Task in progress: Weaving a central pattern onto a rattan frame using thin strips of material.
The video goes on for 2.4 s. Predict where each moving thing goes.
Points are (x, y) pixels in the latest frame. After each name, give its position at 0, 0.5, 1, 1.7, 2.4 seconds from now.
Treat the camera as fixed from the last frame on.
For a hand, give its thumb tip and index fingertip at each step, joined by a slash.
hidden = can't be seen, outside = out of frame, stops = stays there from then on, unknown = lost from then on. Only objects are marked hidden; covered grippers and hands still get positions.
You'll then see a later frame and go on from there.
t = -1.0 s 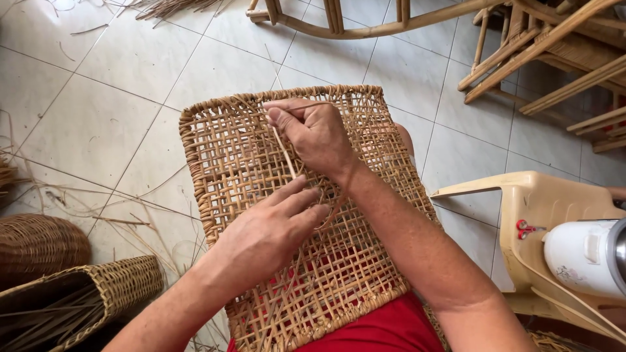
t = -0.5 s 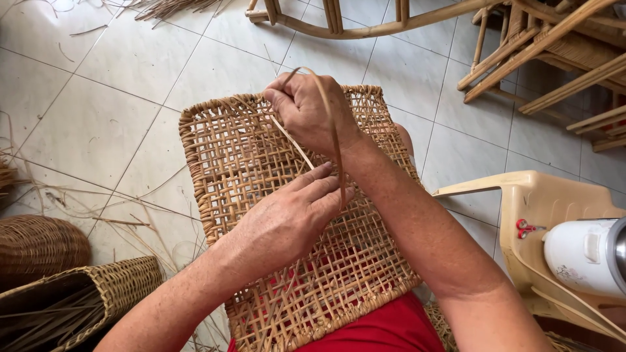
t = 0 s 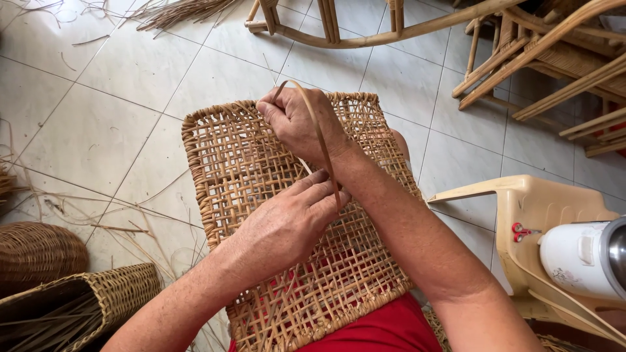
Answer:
thin rattan strip: (317, 127) (293, 194) (296, 188) (367, 190) (364, 216)
left hand: (329, 218)/(353, 193) (305, 276)/(330, 235) (307, 277)/(320, 236) (237, 85)/(256, 103) (232, 109)/(258, 133)
right hand: (259, 105)/(262, 114) (259, 144)/(255, 141) (269, 137)/(258, 135) (275, 141)/(260, 128) (277, 158)/(265, 147)

